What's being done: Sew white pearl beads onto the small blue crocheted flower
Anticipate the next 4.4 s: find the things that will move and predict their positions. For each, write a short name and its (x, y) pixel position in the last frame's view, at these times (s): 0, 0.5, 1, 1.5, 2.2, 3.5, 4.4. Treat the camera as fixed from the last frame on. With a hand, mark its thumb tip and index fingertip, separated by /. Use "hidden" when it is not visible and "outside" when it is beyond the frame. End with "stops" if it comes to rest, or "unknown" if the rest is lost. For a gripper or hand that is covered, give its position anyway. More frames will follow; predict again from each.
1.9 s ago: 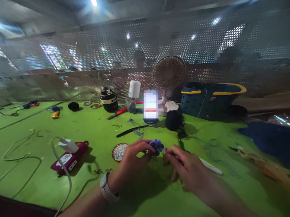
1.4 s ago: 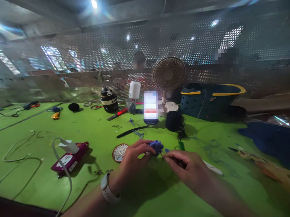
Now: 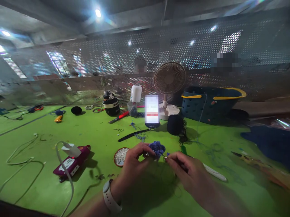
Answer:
blue crocheted flower with pearl beads: (157, 149) (157, 150) (159, 151) (160, 152) (160, 154) (158, 150) (155, 161)
left hand: (153, 156)/(155, 156) (153, 157)/(156, 158) (156, 158)/(157, 160) (157, 158)/(157, 159) (159, 160)/(152, 155) (158, 156)/(150, 152) (156, 164)/(157, 159)
right hand: (166, 158)/(166, 168) (165, 161)/(164, 169) (164, 158)/(164, 168) (164, 160)/(164, 169) (165, 160)/(166, 170) (164, 154)/(167, 151) (162, 158)/(161, 153)

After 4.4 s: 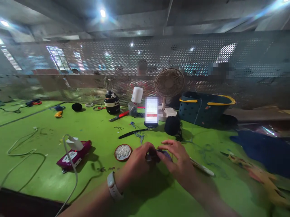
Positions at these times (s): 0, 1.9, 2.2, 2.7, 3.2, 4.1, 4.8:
blue crocheted flower with pearl beads: (153, 156) (153, 147) (152, 148) (152, 147) (152, 152) (154, 149) (156, 149)
sewing needle with dark thread: hidden hidden hidden (174, 132) (192, 124) hidden hidden
left hand: (154, 159)/(155, 155) (150, 149)/(154, 142) (150, 149)/(155, 142) (153, 150)/(154, 143) (151, 156)/(153, 151) (157, 155)/(151, 145) (155, 149)/(153, 143)

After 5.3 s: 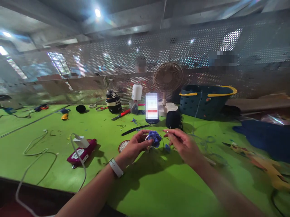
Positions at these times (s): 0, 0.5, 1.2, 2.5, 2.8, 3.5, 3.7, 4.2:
blue crocheted flower with pearl beads: (154, 139) (154, 138) (155, 140) (153, 138) (155, 142) (155, 143) (156, 142) (152, 146)
sewing needle with dark thread: (164, 132) (162, 141) (163, 143) (161, 144) (161, 144) hidden hidden hidden
left hand: (154, 142)/(152, 134) (153, 141)/(152, 132) (153, 145)/(152, 135) (152, 143)/(149, 134) (154, 146)/(151, 137) (155, 148)/(153, 140) (157, 148)/(156, 141) (156, 151)/(159, 144)
right hand: (166, 135)/(161, 135) (164, 144)/(162, 148) (167, 145)/(163, 148) (164, 145)/(164, 152) (162, 146)/(162, 152) (160, 146)/(160, 149) (160, 143)/(161, 141) (157, 146)/(157, 146)

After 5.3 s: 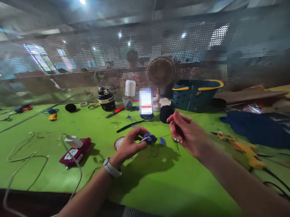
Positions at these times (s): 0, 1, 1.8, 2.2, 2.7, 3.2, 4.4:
sewing needle with dark thread: (174, 112) hidden hidden hidden (165, 125) hidden hidden
left hand: (148, 143)/(148, 134) (149, 139)/(146, 132) (149, 141)/(149, 135) (149, 143)/(148, 135) (149, 145)/(149, 139) (151, 139)/(146, 125) (154, 145)/(153, 139)
right hand: (174, 110)/(171, 119) (222, 81)/(213, 90) unknown

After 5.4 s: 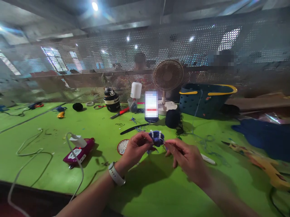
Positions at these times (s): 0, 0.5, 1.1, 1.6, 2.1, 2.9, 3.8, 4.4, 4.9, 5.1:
sewing needle with dark thread: (162, 142) (161, 142) (162, 143) (165, 140) (158, 151) (161, 145) (162, 144) stops
left hand: (155, 143)/(150, 142) (152, 140)/(149, 137) (153, 142)/(149, 140) (150, 139)/(145, 137) (153, 139)/(147, 135) (153, 140)/(151, 137) (153, 141)/(151, 137) (154, 144)/(153, 141) stops
right hand: (166, 145)/(162, 146) (165, 146)/(161, 148) (165, 147)/(160, 149) (168, 146)/(164, 148) (158, 154)/(158, 160) (164, 148)/(160, 150) (166, 148)/(160, 149) (165, 146)/(164, 152) (165, 143)/(163, 149) (165, 144)/(163, 152)

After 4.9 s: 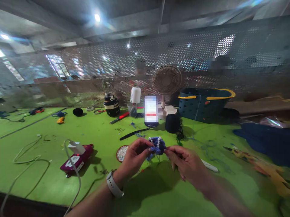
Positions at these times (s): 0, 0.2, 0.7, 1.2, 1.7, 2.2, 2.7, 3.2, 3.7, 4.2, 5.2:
blue crocheted flower with pearl beads: (157, 146) (157, 146) (158, 148) (159, 149) (157, 145) (159, 147) (159, 150) (159, 155) (161, 154) (160, 158) (163, 157)
sewing needle with dark thread: (164, 150) (164, 151) hidden hidden hidden hidden hidden hidden hidden hidden (165, 128)
left hand: (153, 150)/(152, 147) (153, 149)/(152, 147) (154, 151)/(153, 148) (156, 153)/(154, 151) (153, 149)/(152, 146) (154, 151)/(157, 149) (156, 153)/(158, 151) (158, 157)/(162, 146) (155, 157)/(153, 156) (158, 160)/(157, 161) (160, 160)/(152, 156)
right hand: (164, 150)/(162, 156) (164, 151)/(163, 159) (164, 151)/(162, 155) (164, 151)/(164, 156) (163, 150)/(163, 151) (162, 149)/(164, 140) (165, 149)/(163, 142) (161, 149)/(161, 150) (167, 148)/(166, 148) (159, 152)/(160, 152) (162, 127)/(167, 135)

